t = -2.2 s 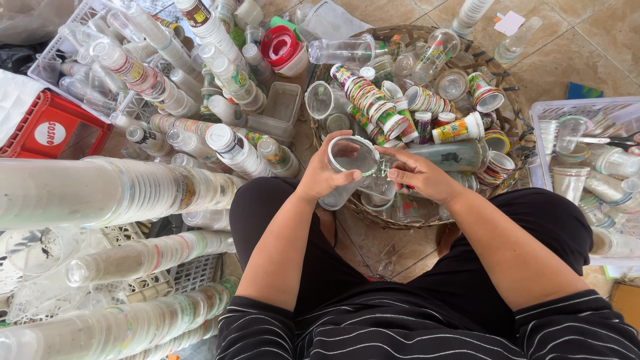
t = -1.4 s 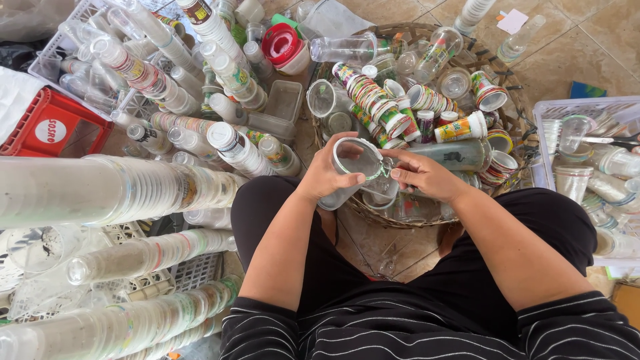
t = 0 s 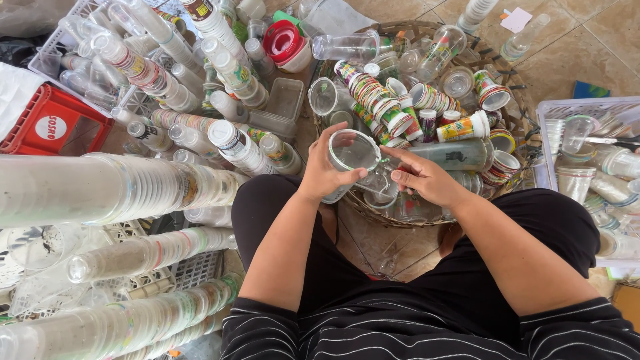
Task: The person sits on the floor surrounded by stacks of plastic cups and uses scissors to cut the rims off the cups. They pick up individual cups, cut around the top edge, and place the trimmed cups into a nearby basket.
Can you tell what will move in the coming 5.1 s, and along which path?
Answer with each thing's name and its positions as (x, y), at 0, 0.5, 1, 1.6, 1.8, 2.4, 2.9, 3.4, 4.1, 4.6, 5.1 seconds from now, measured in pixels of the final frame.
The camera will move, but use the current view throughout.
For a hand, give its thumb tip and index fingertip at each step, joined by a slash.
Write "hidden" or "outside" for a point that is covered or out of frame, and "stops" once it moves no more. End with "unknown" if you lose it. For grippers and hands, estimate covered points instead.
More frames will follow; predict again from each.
clear es-teh plastic cup: (348, 163) (351, 169) (349, 172) (350, 175) (350, 176) (348, 175) (354, 175) (358, 151) (351, 136) (379, 129) (380, 138)
red utility knife: (405, 180) (407, 179) (413, 179) (411, 179) (410, 179) (414, 180) (408, 174) (420, 182) (409, 165) (432, 146) (433, 145)
left hand: (369, 176)/(347, 124) (371, 183)/(357, 132) (363, 180)/(352, 133) (363, 179)/(358, 138) (363, 179)/(359, 139) (361, 176)/(358, 137) (362, 172)/(362, 137) (366, 178)/(351, 121) (340, 144)/(321, 109) (356, 153)/(333, 115) (352, 156)/(340, 132)
right hand: (395, 172)/(383, 147) (394, 171)/(382, 150) (397, 172)/(383, 152) (394, 172)/(380, 153) (393, 172)/(379, 151) (395, 172)/(380, 153) (394, 163)/(382, 148) (390, 161)/(389, 141) (391, 147)/(392, 148) (413, 114)/(423, 121) (416, 109)/(424, 118)

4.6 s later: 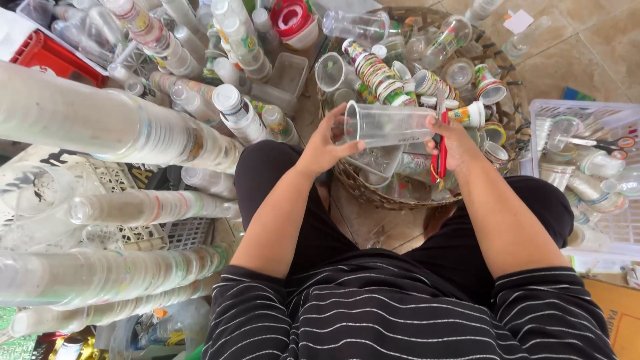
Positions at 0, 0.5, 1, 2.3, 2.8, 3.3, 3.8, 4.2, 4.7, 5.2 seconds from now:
clear es-teh plastic cup: (392, 125) (391, 134) (380, 151) outside (8, 58) (103, 67) (65, 71) (93, 120) stops
red utility knife: (441, 147) (442, 146) (424, 147) (455, 141) (450, 145) (442, 146) (431, 162) (428, 163) (416, 177) (437, 180)
left hand: (366, 147)/(345, 107) (362, 150)/(349, 126) (369, 166)/(363, 150) outside (61, 57)/outside (171, 103)/(78, 77) (161, 117)/(37, 95) (147, 170)/(52, 170) (376, 187)/(381, 164) (385, 205)/(385, 204)
right hand: (425, 114)/(434, 122) (429, 109)/(435, 119) (409, 112)/(407, 122) (438, 102)/(427, 112) (431, 114)/(422, 123) (423, 115)/(415, 125) (413, 126)/(405, 135) (406, 147)/(405, 149) (397, 173)/(397, 165) (417, 172)/(416, 169)

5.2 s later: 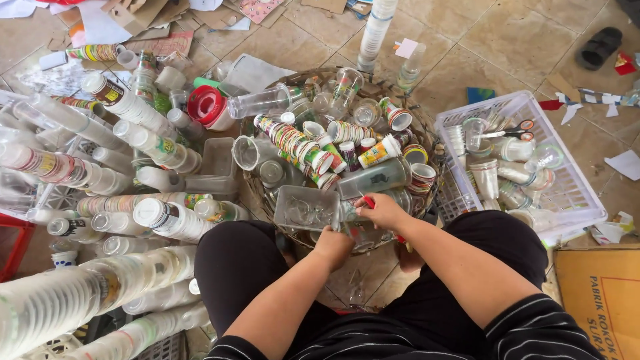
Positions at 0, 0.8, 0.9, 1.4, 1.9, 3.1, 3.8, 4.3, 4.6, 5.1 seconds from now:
red utility knife: (381, 214) (419, 184) (427, 178) (400, 198) (368, 119) (372, 150) (347, 208) (357, 198) (356, 226) (341, 217)
clear cup with green and orange print: (344, 92) (344, 92) (344, 92) (344, 92) (344, 92) (321, 162) (305, 219) (292, 195) (289, 191) (293, 197)
left hand: (344, 249)/(345, 249) (356, 254)/(360, 252) (356, 256)/(359, 253) (373, 257)/(364, 240) (379, 253)/(373, 239) (315, 185)/(296, 171) (315, 236)/(303, 190) (310, 219)/(275, 176) (312, 210)/(268, 171) (312, 210)/(273, 177)
right hand: (359, 213)/(359, 208) (397, 167)/(397, 162) (409, 161)/(407, 157) (378, 186)/(379, 183) (357, 128)/(358, 126) (350, 151)/(352, 145) (332, 229)/(333, 220) (337, 191)/(334, 169) (332, 203)/(322, 189) (327, 203)/(317, 183)

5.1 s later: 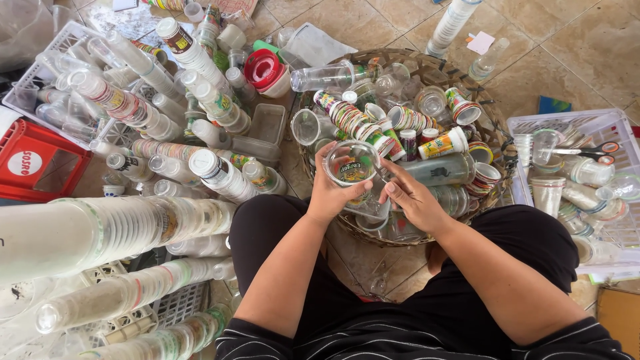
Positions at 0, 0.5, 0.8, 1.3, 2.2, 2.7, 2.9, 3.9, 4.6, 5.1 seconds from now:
red utility knife: (402, 200) (396, 198) (394, 202) (389, 205) hidden hidden hidden (394, 207) stops
clear cup with green and orange print: (352, 170) (346, 175) (339, 182) (337, 185) (342, 184) (344, 184) (347, 184) (348, 186) (347, 185) (345, 193)
left hand: (372, 187)/(335, 145) (369, 188)/(327, 153) (363, 193)/(320, 161) (362, 196)/(318, 166) (369, 197)/(326, 166) (369, 199)/(327, 165) (370, 200)/(331, 164) (368, 208)/(335, 164) (367, 201)/(334, 163) (362, 205)/(334, 168)
right hand: (390, 183)/(381, 160) (384, 186)/(375, 162) (378, 193)/(368, 169) (374, 199)/(364, 177) (372, 198)/(364, 179) (376, 198)/(366, 180) stops

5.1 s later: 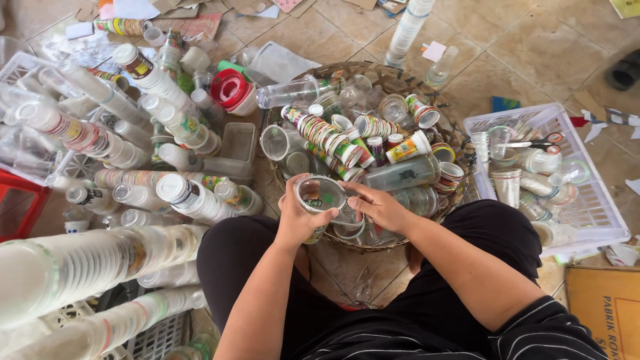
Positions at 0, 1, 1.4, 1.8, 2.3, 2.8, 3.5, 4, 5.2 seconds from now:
clear cup with green and orange print: (320, 200) (319, 186) (318, 186) (317, 186) (319, 188) (321, 188) (318, 192) (320, 193) (324, 198)
left hand: (337, 210)/(307, 177) (341, 199)/(299, 160) (339, 199)/(301, 161) (334, 197)/(302, 162) (341, 200)/(304, 163) (342, 200)/(306, 163) (338, 196)/(303, 165) (337, 198)/(305, 165) (336, 201)/(311, 166)

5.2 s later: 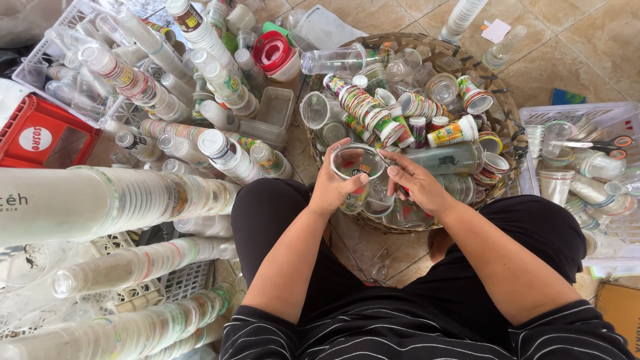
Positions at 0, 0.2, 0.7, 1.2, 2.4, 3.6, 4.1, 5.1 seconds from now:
clear cup with green and orange print: (357, 174) (358, 174) (359, 177) (360, 178) (353, 163) (354, 160) (353, 161) (355, 168)

